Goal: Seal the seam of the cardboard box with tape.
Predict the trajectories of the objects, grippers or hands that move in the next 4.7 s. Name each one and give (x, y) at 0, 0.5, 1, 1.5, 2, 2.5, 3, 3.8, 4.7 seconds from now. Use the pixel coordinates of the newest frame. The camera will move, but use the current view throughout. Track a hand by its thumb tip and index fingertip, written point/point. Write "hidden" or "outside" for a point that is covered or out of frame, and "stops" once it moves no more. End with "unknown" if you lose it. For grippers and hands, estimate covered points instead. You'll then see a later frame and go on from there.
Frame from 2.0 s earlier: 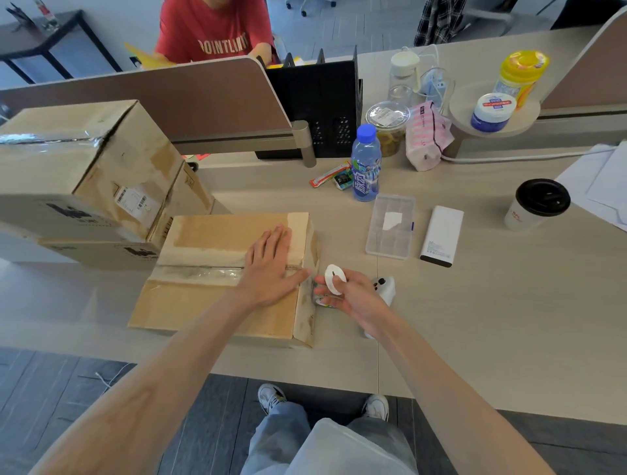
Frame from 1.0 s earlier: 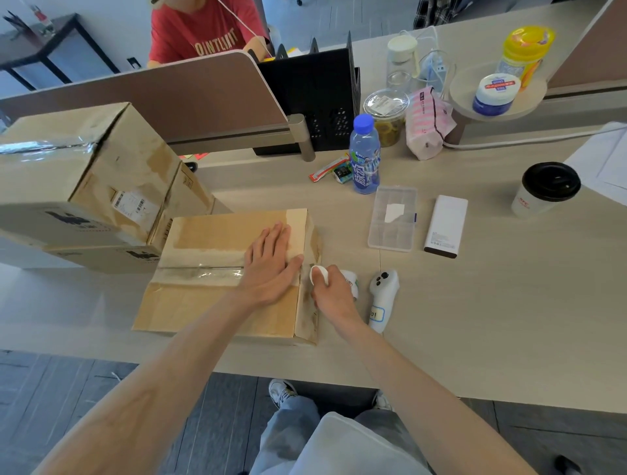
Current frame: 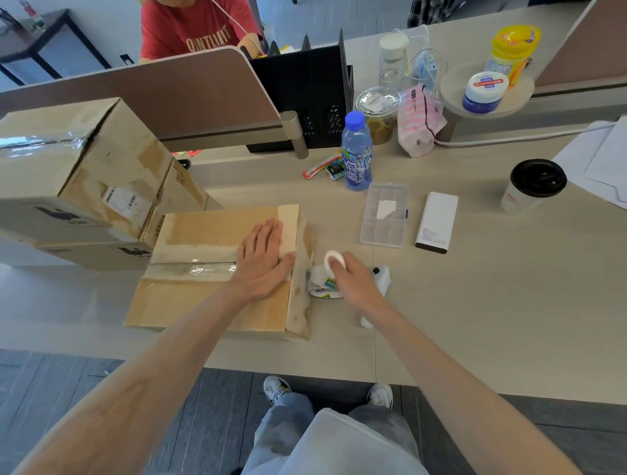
taped flat cardboard box: (222, 270) (223, 272) (224, 273) (223, 275) (256, 257) stops
small white oval cutter: (334, 262) (343, 239) stops
roll of clear packing tape: (324, 283) (324, 283) (334, 272) (330, 239) (228, 185) (173, 74) (220, 95) (244, 120) (233, 114)
left hand: (290, 250)/(277, 220) (290, 251)/(276, 219) (292, 252)/(277, 219) (299, 244)/(281, 220) (246, 158)/(250, 166) (193, 59)/(199, 70) (205, 16)/(211, 30) (231, 41)/(223, 54) (192, 61)/(197, 45)
right hand: (333, 259)/(335, 273) (317, 266)/(313, 261) (313, 273)/(313, 271) (321, 228)/(320, 226) (257, 158)/(249, 158) (201, 68)/(211, 49) (240, 73)/(252, 72) (252, 95)/(260, 96) (242, 82)/(254, 76)

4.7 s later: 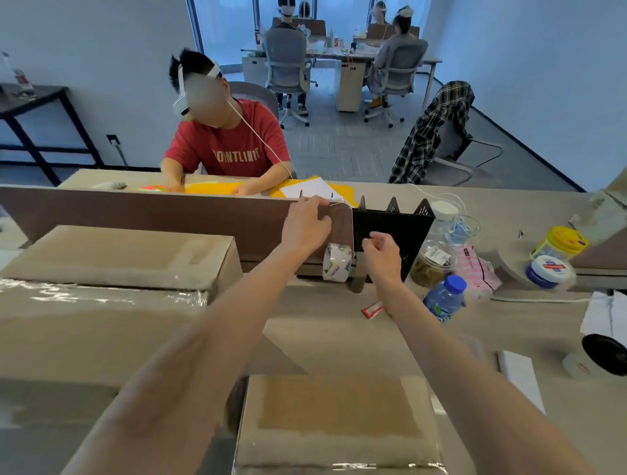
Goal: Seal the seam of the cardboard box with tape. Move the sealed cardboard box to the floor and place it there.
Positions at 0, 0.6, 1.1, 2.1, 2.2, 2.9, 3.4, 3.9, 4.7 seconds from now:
taped flat cardboard box: (338, 431) (338, 431) (339, 432) outside outside outside outside outside outside
left hand: (324, 216)/(327, 201) (306, 433)/(302, 401) outside/(243, 436) outside outside unknown
right hand: (365, 240)/(370, 233) (405, 387)/(397, 370) outside/(432, 462) outside outside outside outside outside outside

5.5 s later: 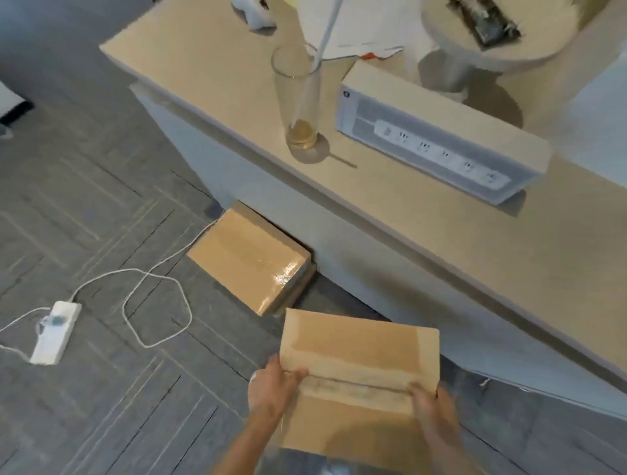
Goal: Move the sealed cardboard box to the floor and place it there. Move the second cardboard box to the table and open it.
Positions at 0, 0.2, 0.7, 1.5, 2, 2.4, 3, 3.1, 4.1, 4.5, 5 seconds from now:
taped flat cardboard box: (359, 387) (350, 366) (343, 328) (342, 306) (342, 306) (342, 306) (342, 306) (342, 306) hidden hidden hidden
left hand: (304, 366)/(286, 363) (310, 333)/(296, 326) (321, 304)/(310, 301) (333, 345)/(332, 337) outside outside outside outside outside outside outside
right hand: (409, 382)/(416, 386) (386, 370)/(394, 379) (369, 340)/(371, 343) (396, 380)/(394, 377) outside outside outside outside outside outside outside

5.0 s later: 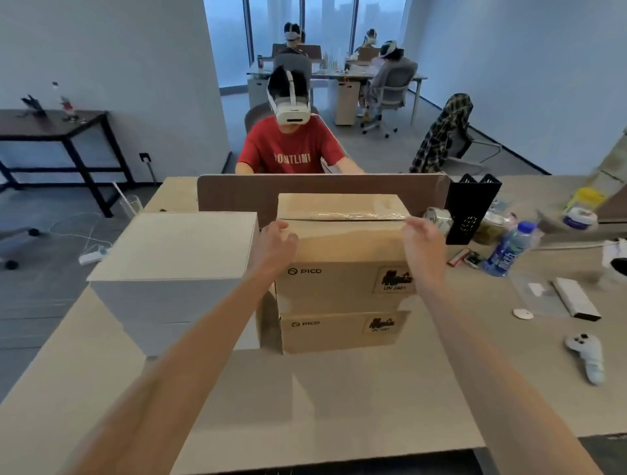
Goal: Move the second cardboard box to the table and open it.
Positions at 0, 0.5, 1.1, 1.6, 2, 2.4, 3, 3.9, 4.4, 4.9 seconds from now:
brown PICO cardboard box: (345, 250) (366, 262) (538, 347) (484, 346) (500, 357) (484, 366) (485, 382) (470, 387) (466, 375) (475, 370)
left hand: (292, 231)/(286, 221) (321, 254)/(308, 221) (494, 311)/(492, 272) (477, 367)/(453, 330) (489, 367)/(466, 353) (507, 419)/(493, 402) (517, 386)/(502, 351) (493, 350)/(466, 300) (503, 326)/(475, 293) (461, 350)/(456, 315)
right hand: (407, 226)/(404, 217) (441, 247)/(443, 236) outside (604, 363)/(588, 343) outside/(621, 368) (599, 401)/(583, 401) (578, 394)/(555, 350) (515, 359)/(546, 308) (526, 336)/(539, 312) (622, 334)/(603, 300)

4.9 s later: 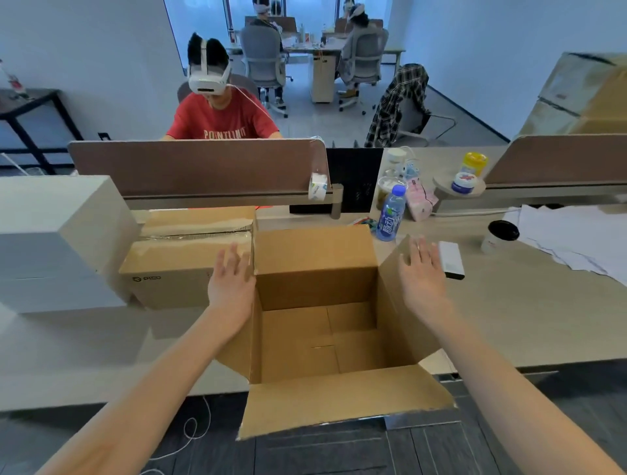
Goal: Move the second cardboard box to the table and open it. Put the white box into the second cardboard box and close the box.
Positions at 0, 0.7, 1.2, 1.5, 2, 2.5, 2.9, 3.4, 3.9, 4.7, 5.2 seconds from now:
brown PICO cardboard box: (328, 323) (321, 326) (328, 294) stops
white box: (54, 225) (54, 225) (54, 225) (54, 225) (54, 225) (47, 221) (49, 227) (35, 225) outside (282, 248) (329, 281)
left hand: (247, 294)/(255, 264) (261, 334)/(257, 304) (171, 332)/(166, 312) outside/(5, 327) outside outside outside outside outside (212, 244)/(204, 212) (273, 273)/(264, 245)
right hand: (409, 279)/(401, 249) (387, 328)/(384, 288) (208, 320)/(201, 292) (58, 315)/(66, 274) outside/(0, 207) (48, 200)/(87, 198) (54, 194)/(81, 196) (59, 201)/(79, 201) outside/(25, 172) (339, 241)/(341, 219) (383, 276)/(377, 263)

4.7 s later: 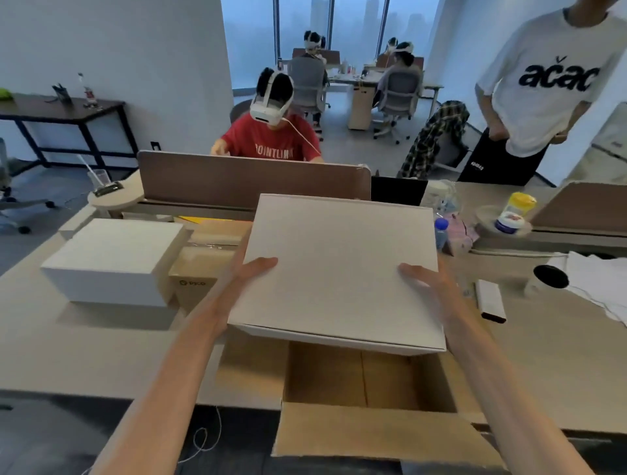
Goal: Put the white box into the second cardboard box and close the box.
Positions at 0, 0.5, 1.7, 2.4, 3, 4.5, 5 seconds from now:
brown PICO cardboard box: (364, 387) (364, 387) (364, 387) (380, 365) (373, 362) (363, 357) (370, 334)
white box: (341, 272) (381, 310) (373, 356) (370, 357) (370, 357) hidden hidden
left hand: (279, 261)/(271, 229) (329, 295)/(318, 266) (337, 343)/(312, 319) (276, 292)/(264, 269) (345, 468)/(360, 398) (347, 332)/(346, 321) (347, 317)/(348, 301)
right hand: (402, 272)/(400, 250) (439, 312)/(426, 297) (416, 331)/(420, 324) (459, 318)/(482, 299) outside/(379, 416) (388, 331)/(392, 317) (387, 312)/(393, 293)

